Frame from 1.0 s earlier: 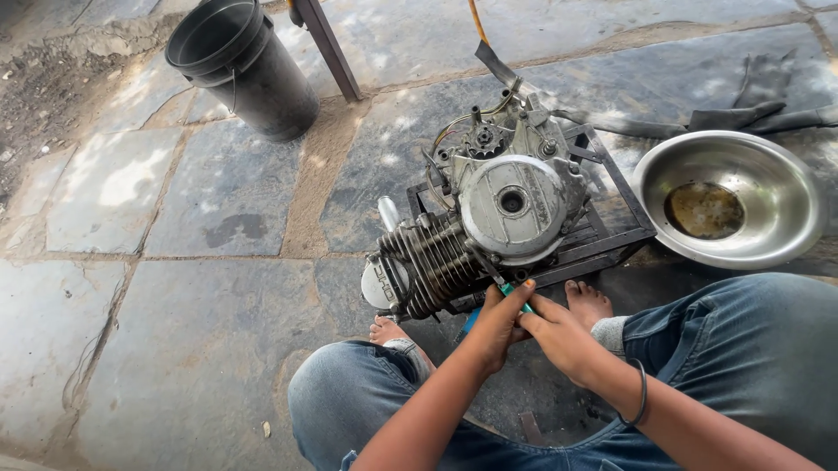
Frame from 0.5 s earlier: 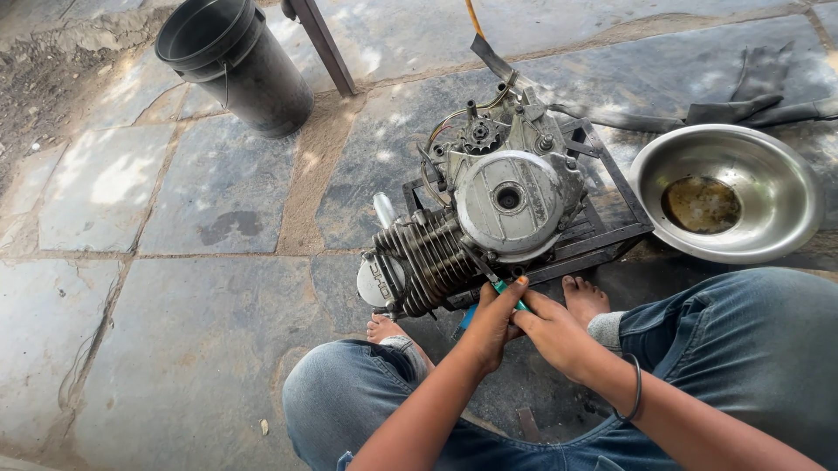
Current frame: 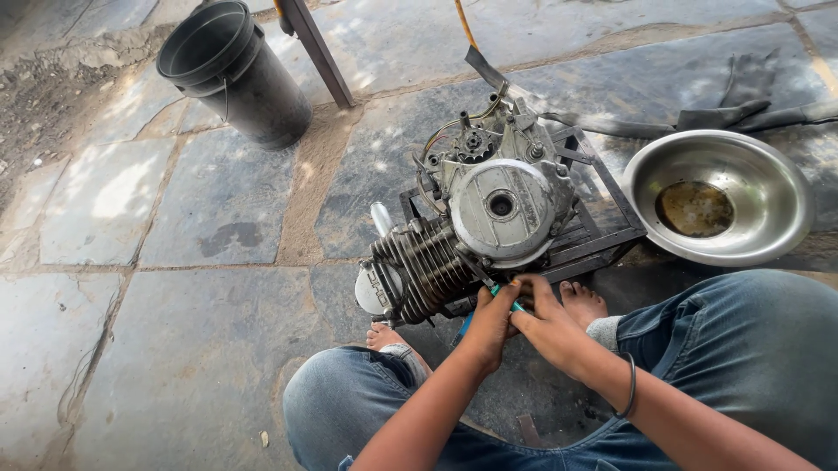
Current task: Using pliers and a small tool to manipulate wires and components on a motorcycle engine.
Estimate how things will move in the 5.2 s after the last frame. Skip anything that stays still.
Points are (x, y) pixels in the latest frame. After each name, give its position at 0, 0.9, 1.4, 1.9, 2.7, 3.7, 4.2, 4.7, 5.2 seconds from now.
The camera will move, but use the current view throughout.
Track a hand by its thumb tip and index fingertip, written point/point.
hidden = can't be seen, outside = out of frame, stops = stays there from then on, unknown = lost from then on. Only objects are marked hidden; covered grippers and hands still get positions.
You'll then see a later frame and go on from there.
green-handled pliers: (498, 290) (505, 294) (505, 290) (507, 288) (497, 294) (505, 304) (498, 323) (477, 319) (448, 300)
left hand: (512, 281)/(511, 287) (522, 293)/(513, 289) (526, 282)/(509, 286) (530, 278)/(512, 288) (514, 291)/(501, 288) (521, 297)/(498, 295) (499, 317)/(460, 313) (430, 259)/(404, 268) (422, 291)/(407, 305)
right hand: (516, 314)/(516, 280) (509, 329)/(515, 292) (511, 326)/(511, 295) (512, 322)/(512, 304) (496, 325)/(507, 283) (504, 324)/(500, 323) (502, 347)/(493, 341) (484, 351)/(462, 330) (446, 327)/(421, 307)

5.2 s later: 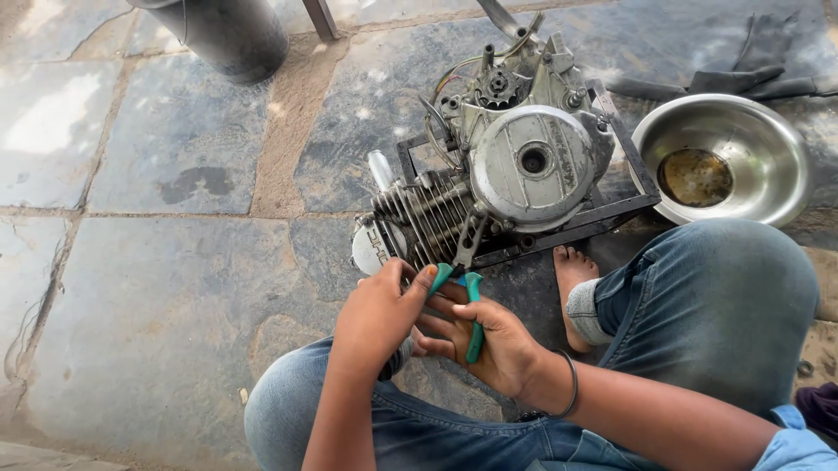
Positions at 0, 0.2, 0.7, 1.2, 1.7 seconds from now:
green-handled pliers: (457, 277) (452, 279) (478, 275) (499, 275) (501, 266)
left hand: (431, 267)/(408, 281) (432, 284)/(407, 297) (457, 300)/(446, 281) (497, 297)/(486, 288) (485, 287)/(487, 279)
right hand: (456, 307)/(424, 283) (453, 308)/(424, 291) (490, 277)/(455, 294) (517, 275)/(495, 302) (517, 268)/(491, 295)

